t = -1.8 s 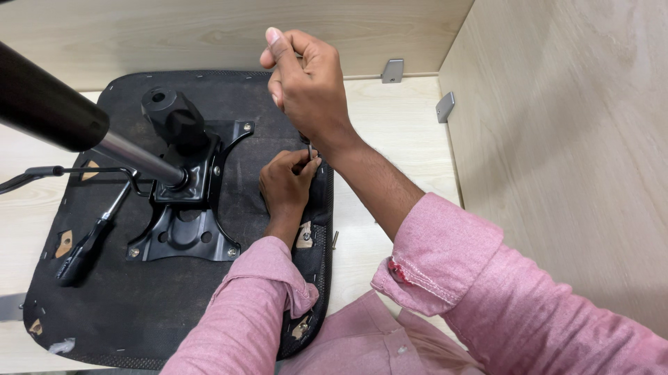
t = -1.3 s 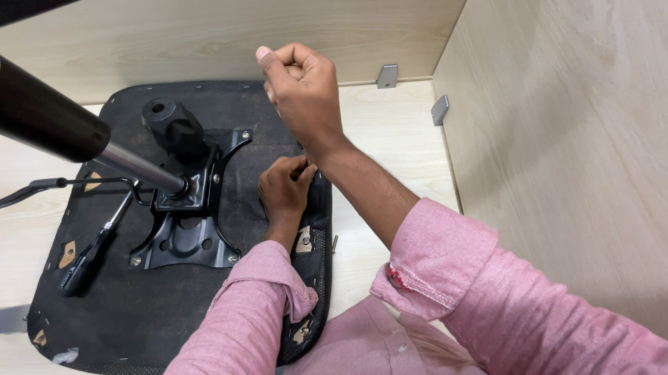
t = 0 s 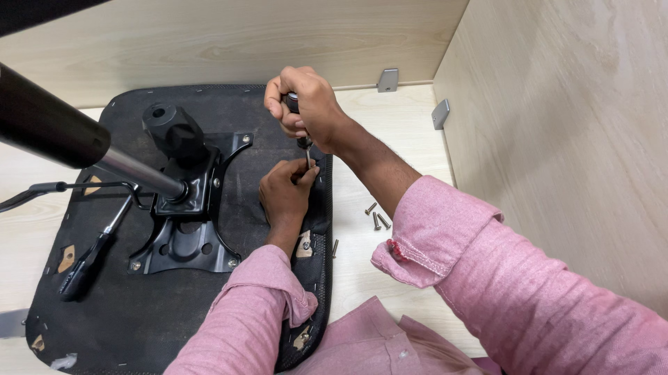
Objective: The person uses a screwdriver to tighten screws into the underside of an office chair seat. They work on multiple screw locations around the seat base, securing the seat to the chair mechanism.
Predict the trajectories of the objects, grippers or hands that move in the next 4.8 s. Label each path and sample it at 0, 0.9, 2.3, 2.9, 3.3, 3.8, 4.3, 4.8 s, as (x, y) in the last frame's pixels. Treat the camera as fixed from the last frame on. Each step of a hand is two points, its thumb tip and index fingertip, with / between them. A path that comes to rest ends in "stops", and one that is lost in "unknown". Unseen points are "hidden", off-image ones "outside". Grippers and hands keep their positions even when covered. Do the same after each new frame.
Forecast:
red and black screwdriver: (300, 125) (305, 131) (283, 113) (288, 131) (287, 133) (292, 135) (286, 133) (300, 125)
right hand: (285, 83)/(283, 112) (298, 87)/(291, 115) (274, 115)/(259, 93) (293, 134)/(261, 96) (288, 138)/(264, 98) (289, 141)/(269, 97) (283, 142)/(263, 98) (277, 120)/(278, 81)

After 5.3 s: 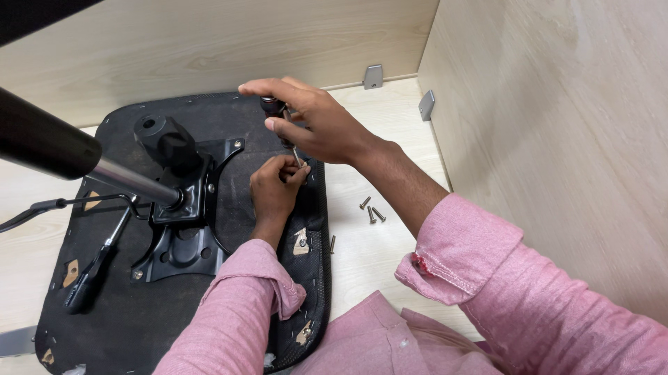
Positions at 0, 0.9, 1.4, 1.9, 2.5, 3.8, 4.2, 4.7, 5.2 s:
red and black screwdriver: (283, 127) (275, 126) (277, 131) (279, 127) (279, 125) (270, 112) (279, 120) (283, 114) (405, 114)
right hand: (272, 126)/(246, 92) (278, 130)/(240, 97) (279, 132)/(234, 108) (273, 128)/(238, 101) (269, 129)/(242, 89) (265, 119)/(251, 80) (267, 118)/(256, 84) (267, 117)/(265, 78) (421, 69)/(422, 75)

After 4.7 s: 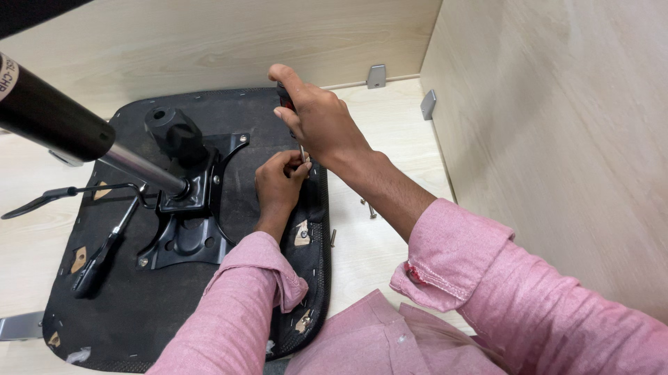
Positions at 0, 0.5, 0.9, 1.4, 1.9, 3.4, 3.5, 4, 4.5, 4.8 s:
red and black screwdriver: (289, 109) (406, 113) (408, 174) (410, 190) (415, 191) (337, 203) (334, 212) (309, 230) (278, 239) (254, 241)
black office chair seat with base: (188, 227) (188, 227) (188, 227) (188, 227) (188, 227) (195, 237) (193, 237) (183, 240) (157, 253) (133, 261)
metal screw: (363, 201) (363, 201) (363, 201) (363, 201) (373, 198) (273, 203) (266, 208) (272, 221) hidden hidden
left hand: (309, 165)/(304, 159) (312, 171)/(309, 166) (354, 200)/(354, 196) (366, 226)/(367, 204) (368, 204)/(361, 199) (279, 203)/(276, 195) (273, 208)/(273, 203) (275, 218)/(277, 217) (246, 228)/(253, 227) (218, 231)/(230, 232)
right hand: (274, 112)/(273, 74) (422, 68)/(423, 75) (396, 134)/(396, 133) (391, 165)/(402, 158) (395, 170)/(407, 161) (312, 197)/(318, 175) (310, 200)/(316, 180) (289, 208)/(292, 194) (253, 220)/(260, 203) (226, 225)/(242, 209)

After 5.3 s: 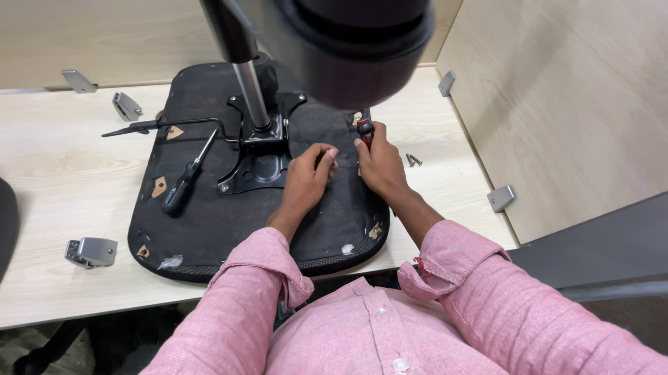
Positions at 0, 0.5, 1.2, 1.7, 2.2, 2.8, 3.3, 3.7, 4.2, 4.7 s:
red and black screwdriver: (366, 141) (301, 140) (295, 153) (300, 155) (276, 160) (269, 171) (275, 171) (276, 172) (271, 172) (242, 144)
black office chair seat with base: (263, 167) (351, 131) stops
metal screw: hidden (276, 142) hidden hidden (245, 172) (239, 200) stops
left hand: (333, 152)/(335, 154) (281, 144)/(280, 136) (278, 149)/(280, 137) (287, 164)/(283, 151) (250, 174)/(245, 167) (242, 208)/(243, 199) (236, 203)/(238, 193) (237, 209)/(240, 200) (237, 206)/(240, 188) (240, 207)/(241, 189)
right hand: (357, 142)/(369, 129) (286, 143)/(298, 118) (277, 163)/(280, 136) (283, 163)/(284, 137) (258, 172)/(259, 146) (251, 181)/(258, 159) (258, 181)/(265, 159) (258, 182)/(265, 160) (257, 183)/(264, 161) (222, 155)/(226, 130)

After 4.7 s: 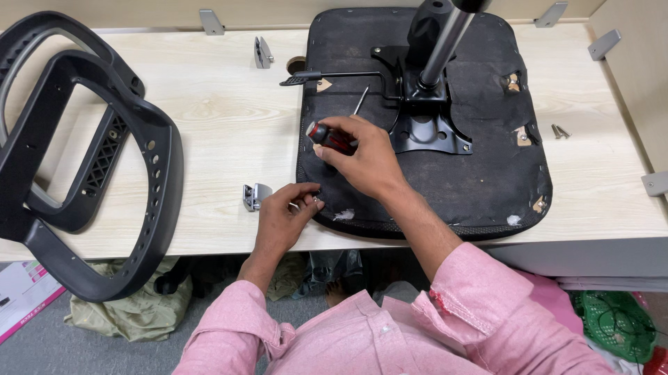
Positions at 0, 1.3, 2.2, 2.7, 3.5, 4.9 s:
red and black screwdriver: (338, 141) (324, 144) (327, 151) (325, 153) (304, 165) (305, 155)
right hand: (319, 154)/(320, 127) (320, 134)/(321, 114) (329, 138)/(329, 113) (323, 144)/(323, 112) (296, 157)/(285, 128) (310, 136)/(304, 124)

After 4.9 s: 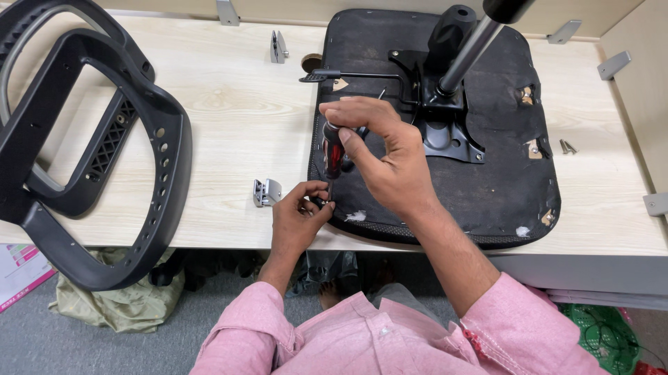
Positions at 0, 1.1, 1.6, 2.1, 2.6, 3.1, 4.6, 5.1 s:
right hand: (340, 138)/(334, 125) (329, 149)/(324, 125) (332, 145)/(326, 132) (333, 143)/(326, 129) (329, 140)/(325, 127) (328, 136)/(330, 126) (325, 124)/(323, 109) (328, 116)/(327, 106)

